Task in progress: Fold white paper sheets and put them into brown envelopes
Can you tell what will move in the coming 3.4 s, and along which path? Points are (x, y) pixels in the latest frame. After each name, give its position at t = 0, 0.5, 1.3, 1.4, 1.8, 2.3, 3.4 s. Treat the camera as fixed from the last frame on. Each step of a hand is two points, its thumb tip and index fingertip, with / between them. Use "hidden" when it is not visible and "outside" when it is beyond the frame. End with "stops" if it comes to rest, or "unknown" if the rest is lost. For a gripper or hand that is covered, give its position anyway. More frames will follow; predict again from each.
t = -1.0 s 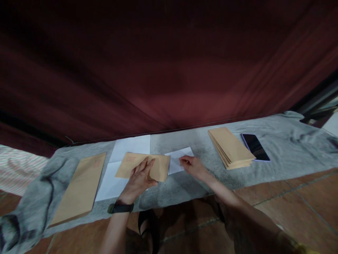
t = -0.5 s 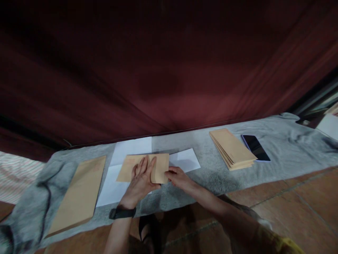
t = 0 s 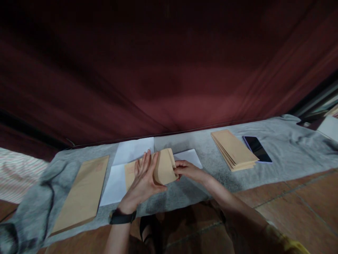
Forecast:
brown envelope: (151, 170) (158, 172) (160, 175) (161, 173) (163, 175) (147, 170) (142, 173)
left hand: (164, 186)/(157, 154) (170, 186)/(166, 155) (170, 186)/(168, 158) (170, 186)/(166, 157) (170, 183)/(170, 159) (161, 176)/(151, 153) (153, 178)/(147, 155)
right hand: (173, 174)/(171, 174) (179, 172)/(176, 171) (180, 172)/(178, 173) (180, 171)/(177, 171) (182, 170)/(177, 165) (185, 153)/(182, 151) (184, 171)/(176, 166)

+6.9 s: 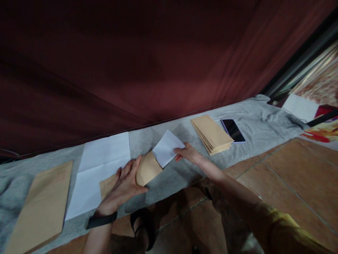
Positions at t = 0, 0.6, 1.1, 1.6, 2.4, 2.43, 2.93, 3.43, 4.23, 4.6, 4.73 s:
brown envelope: (130, 178) (130, 177) (132, 176) (131, 176) (138, 172) (138, 172) (141, 170) (142, 169) (144, 171) stops
folded white paper: (167, 149) (166, 150) (167, 152) (165, 154) (166, 156) (166, 156) (167, 156) hidden hidden hidden hidden
left hand: (145, 187)/(140, 157) (145, 185)/(139, 156) (146, 184)/(141, 156) (146, 184)/(143, 157) (152, 181)/(148, 154) (152, 181)/(148, 154) (154, 180)/(151, 153) (155, 180)/(152, 152) (166, 178)/(167, 158) (172, 180)/(171, 160) (173, 180)/(171, 160)
right hand: (173, 151)/(173, 152) (173, 152)/(172, 155) (177, 149)/(175, 148) (177, 153)/(175, 152) (171, 158)/(170, 159) (170, 158)/(170, 159) (169, 159)/(167, 162) (171, 162)/(169, 166) (173, 154)/(170, 157) stops

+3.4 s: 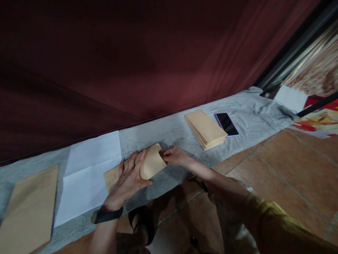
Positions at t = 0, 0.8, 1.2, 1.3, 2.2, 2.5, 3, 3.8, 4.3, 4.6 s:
left hand: (149, 178)/(144, 151) (161, 177)/(160, 156) (167, 178)/(165, 158) (167, 178)/(165, 158) (155, 165)/(161, 152) (157, 162)/(159, 151) (158, 162)/(159, 152) (159, 162)/(162, 151) (156, 162)/(160, 151) (154, 164)/(159, 151)
right hand: (164, 159)/(163, 164) (167, 152)/(164, 154) (167, 152)/(163, 155) (167, 152)/(162, 155) (163, 161)/(160, 163) (160, 169)/(157, 165) (156, 193)/(159, 170) (157, 193)/(158, 173) (164, 161)/(163, 159) (163, 160)/(161, 161)

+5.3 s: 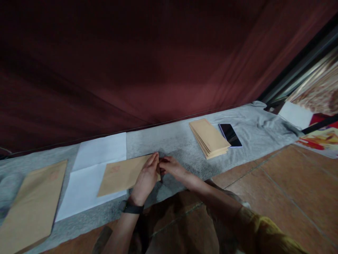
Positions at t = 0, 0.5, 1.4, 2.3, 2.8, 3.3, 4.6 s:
brown envelope: (130, 175) (136, 157) (146, 147) (205, 122) (211, 134) (210, 135) (208, 137)
left hand: (151, 170)/(160, 155) (144, 163)/(148, 149) (158, 166)/(155, 160) (159, 166)/(158, 162) stops
right hand: (158, 166)/(159, 167) (160, 156)/(162, 156) (176, 156)/(173, 150) (216, 136)/(221, 137) (223, 146)/(223, 147) (223, 147)/(221, 150) (136, 181)/(136, 176)

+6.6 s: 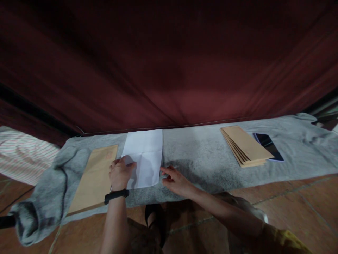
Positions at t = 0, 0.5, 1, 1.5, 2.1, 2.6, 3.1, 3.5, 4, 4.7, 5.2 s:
creased white paper sheet: (141, 155) (141, 156) (141, 155) (142, 156) (142, 155) (145, 156) (170, 160) (180, 161) (181, 159) (184, 158) (189, 158)
left hand: (134, 163)/(125, 158) (134, 163)/(126, 158) (134, 163)/(127, 158) (134, 163)/(127, 158) (133, 163)/(127, 159) (121, 158)/(119, 155) (149, 157)/(143, 154) (162, 162)/(154, 155) (165, 161)/(155, 151) (169, 158)/(159, 149) (175, 156)/(168, 153)
right hand: (163, 182)/(156, 172) (161, 184)/(158, 170) (161, 186)/(160, 169) (161, 185)/(160, 168) (161, 182)/(158, 180) (174, 166)/(171, 167) (199, 165)/(193, 169) (208, 167)/(204, 170) (199, 154)/(197, 152) (202, 150)/(203, 153) (205, 151)/(208, 153)

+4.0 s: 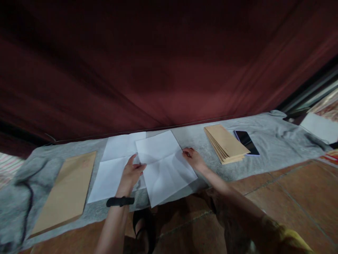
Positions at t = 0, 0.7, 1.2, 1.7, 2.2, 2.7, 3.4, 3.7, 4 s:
creased white paper sheet: (164, 162) (166, 160) (171, 160) (170, 152) (173, 144) (174, 162) stops
left hand: (147, 165)/(137, 155) (150, 162)/(142, 153) (156, 159)/(151, 156) (155, 152)/(151, 149) (148, 157)/(151, 157) (153, 168)/(158, 168) (173, 164)/(173, 152) (173, 164)/(168, 153) (173, 166)/(163, 155)
right hand: (183, 155)/(181, 154) (184, 151)/(187, 153) (188, 152)/(191, 154) (189, 145)/(191, 146) (201, 138)/(199, 140) (196, 155)/(191, 158) (171, 161)/(170, 151) (176, 162)/(176, 151) (183, 161)/(183, 150)

